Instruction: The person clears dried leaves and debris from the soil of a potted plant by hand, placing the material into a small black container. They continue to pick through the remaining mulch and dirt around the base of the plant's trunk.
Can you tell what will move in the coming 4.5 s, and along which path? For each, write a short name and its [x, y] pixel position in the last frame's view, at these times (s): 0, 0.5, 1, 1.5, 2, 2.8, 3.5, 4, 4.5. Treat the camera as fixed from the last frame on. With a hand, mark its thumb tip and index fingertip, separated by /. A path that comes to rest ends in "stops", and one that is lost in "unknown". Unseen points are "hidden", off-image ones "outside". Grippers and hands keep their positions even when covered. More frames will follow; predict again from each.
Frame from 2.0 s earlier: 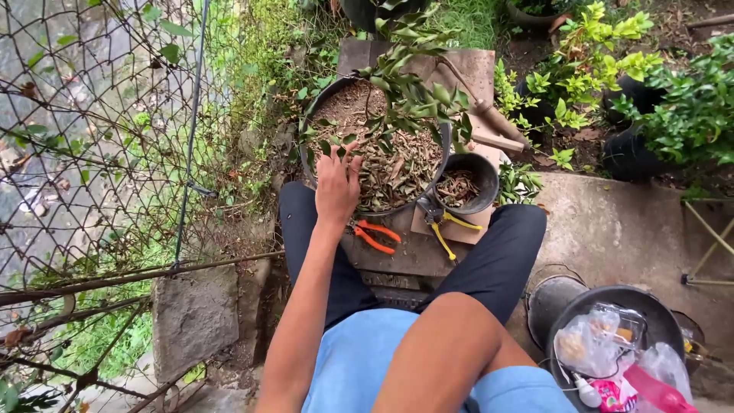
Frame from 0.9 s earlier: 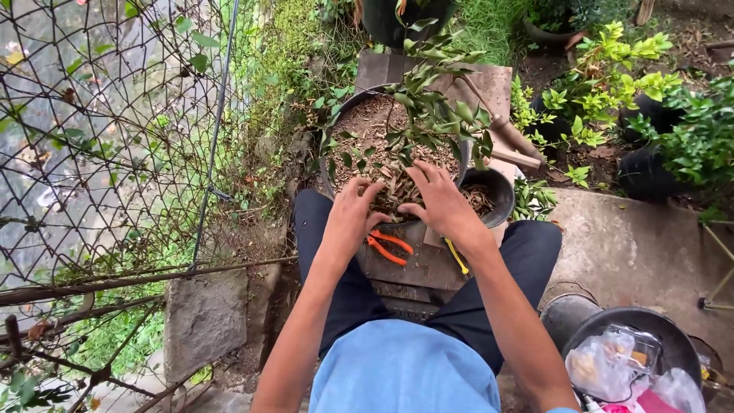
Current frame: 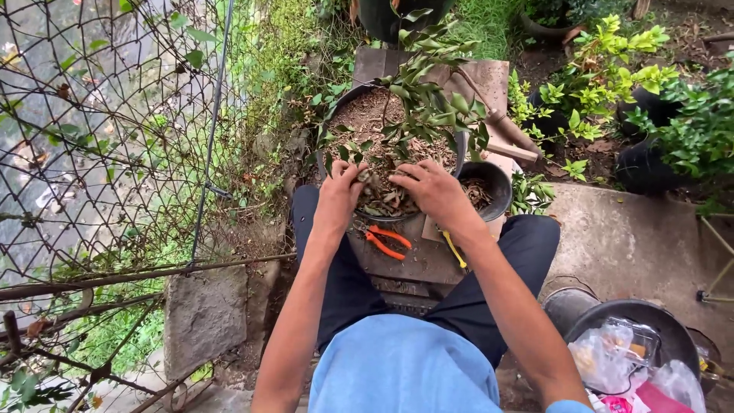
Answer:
bunch of dried leaves and debris: [381, 186] [392, 183] [394, 180] [386, 182] [389, 183] [392, 180] [387, 184] stops
left hand: [363, 185]/[366, 169] [388, 185]/[379, 164] [385, 187]/[386, 160] [372, 161]/[376, 140] [382, 182]/[380, 161] [386, 173]/[383, 165] [364, 162]/[355, 150] [367, 168]/[368, 157] [358, 193]/[349, 174]
right hand: [404, 185]/[394, 179] [398, 176]/[405, 151] [407, 185]/[403, 155] [399, 170]/[403, 153] [399, 178]/[399, 160] [398, 165]/[404, 159] [399, 189]/[398, 168] [394, 165]/[401, 156] [404, 162]/[405, 150]

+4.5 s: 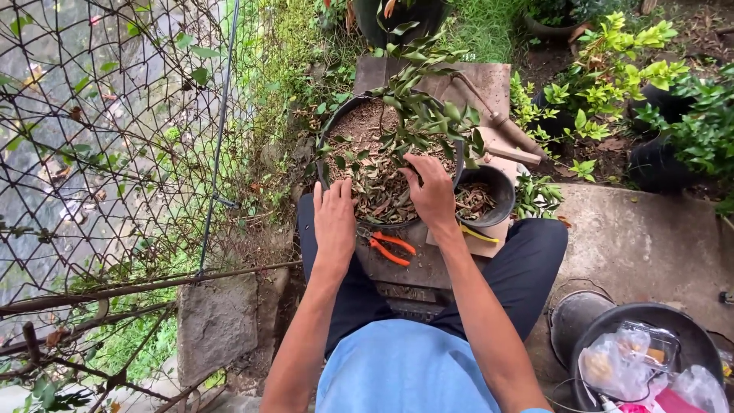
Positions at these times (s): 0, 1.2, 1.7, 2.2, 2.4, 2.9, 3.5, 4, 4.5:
bunch of dried leaves and debris: [383, 188] [386, 184] [387, 185] [401, 190] [401, 190] [401, 190] [401, 190] [382, 193] [393, 186]
left hand: [358, 198]/[349, 181] [380, 182]/[377, 172] [385, 179]/[378, 159] [405, 197]/[386, 159] [397, 189]/[383, 158] [381, 177]/[381, 161] [364, 188]/[393, 176] [385, 219]/[369, 169] [379, 195]/[385, 170]
right hand: [403, 167]/[404, 155] [396, 183]/[397, 165] [396, 171]/[404, 171] [424, 167]/[424, 162] [471, 176]/[474, 171] [434, 154]/[435, 148] [415, 206]/[415, 172] [380, 180]/[396, 161] [406, 194]/[402, 164]

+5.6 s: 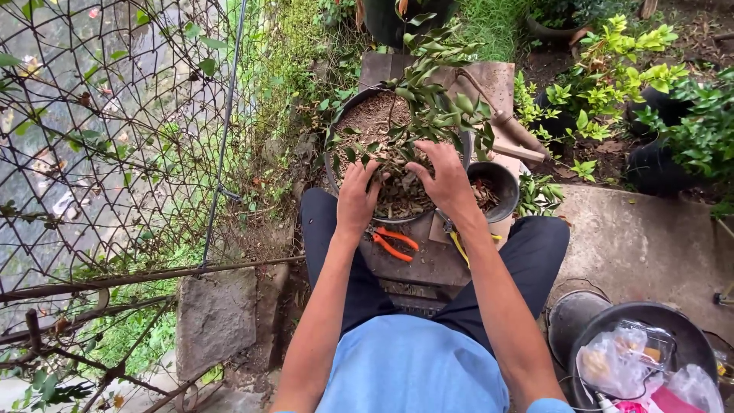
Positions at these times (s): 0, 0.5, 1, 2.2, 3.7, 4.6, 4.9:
left hand: [378, 178]/[378, 160] [391, 185]/[391, 171] [392, 190]/[401, 185] [381, 183]/[385, 159] [385, 168]/[384, 147] [381, 173]/[379, 163] [376, 171]/[376, 165]
right hand: [407, 165]/[414, 142] [407, 168]/[412, 156] stops

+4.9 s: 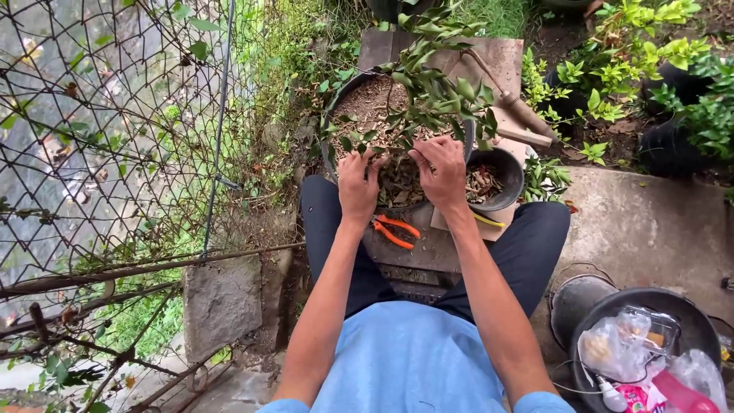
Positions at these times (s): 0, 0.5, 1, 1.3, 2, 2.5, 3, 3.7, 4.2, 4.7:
left hand: [376, 159]/[376, 154] [381, 156]/[378, 159] [396, 158]/[384, 144] [403, 164]/[385, 142] [407, 165]/[398, 146] [397, 160]/[390, 144] [385, 161]/[395, 142] [384, 175]/[383, 147] [386, 185]/[367, 151] [388, 163]/[383, 127]
right hand: [410, 151]/[412, 149] [416, 148]/[415, 146] [417, 144]/[418, 142] [451, 155]/[455, 153] [444, 140]/[446, 128] [425, 141]/[420, 129] [410, 174]/[409, 146] [408, 175]/[403, 146] [416, 175]/[420, 135] [403, 154]/[412, 131]

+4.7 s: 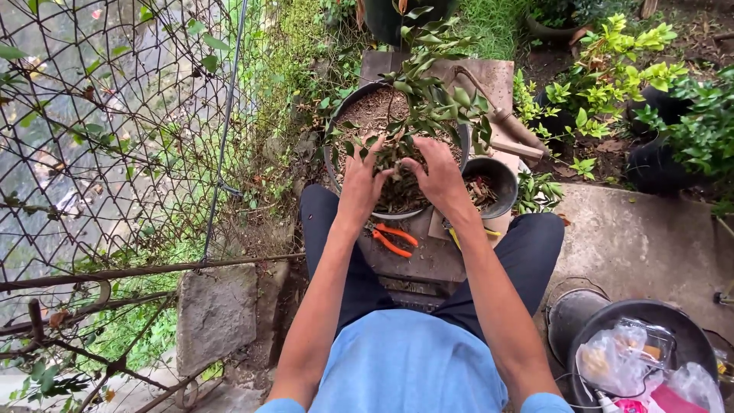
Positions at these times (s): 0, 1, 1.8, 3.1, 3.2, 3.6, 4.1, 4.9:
bunch of dried leaves and debris: [395, 170] [382, 177] [398, 179] [402, 178] [399, 177] [381, 179] [404, 180] [401, 178]
left hand: [387, 169]/[382, 135] [366, 147]/[360, 135] [392, 172]/[391, 156] [390, 168]/[391, 152] [387, 167]/[388, 150] [370, 157]/[377, 151] [393, 179]/[382, 160] [392, 164]/[387, 146]
right hand: [401, 161]/[410, 140] [389, 168]/[397, 147] [409, 150]/[408, 145] [425, 170]/[418, 148] [410, 175]/[410, 156] [380, 200]/[385, 196] [416, 176]/[420, 151] [412, 171]/[408, 163]

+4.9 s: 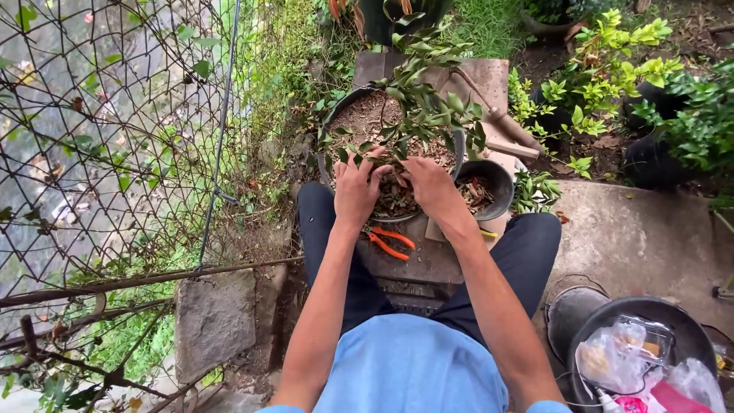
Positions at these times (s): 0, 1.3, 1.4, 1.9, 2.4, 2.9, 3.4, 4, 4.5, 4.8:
bunch of dried leaves and debris: [395, 184] [389, 183] [389, 183] [389, 183] [389, 183] [389, 183] [389, 183] [389, 183] [379, 190] [385, 184]
left hand: [386, 168]/[381, 150] [389, 169]/[386, 164] [390, 170]/[386, 164] [397, 169]/[379, 145] [403, 198]/[372, 163] [393, 188]/[360, 158] [389, 212]/[354, 169] [388, 221]/[353, 179] [381, 204]/[363, 163] [381, 192]/[380, 158]
right hand: [407, 174]/[403, 166] [456, 166]/[457, 159] [471, 167]/[471, 160] [441, 155]/[440, 152] [413, 192]/[405, 158] [400, 174]/[403, 155] [392, 197]/[400, 158] [409, 196]/[418, 156] [391, 194]/[400, 160] [402, 192]/[394, 158]

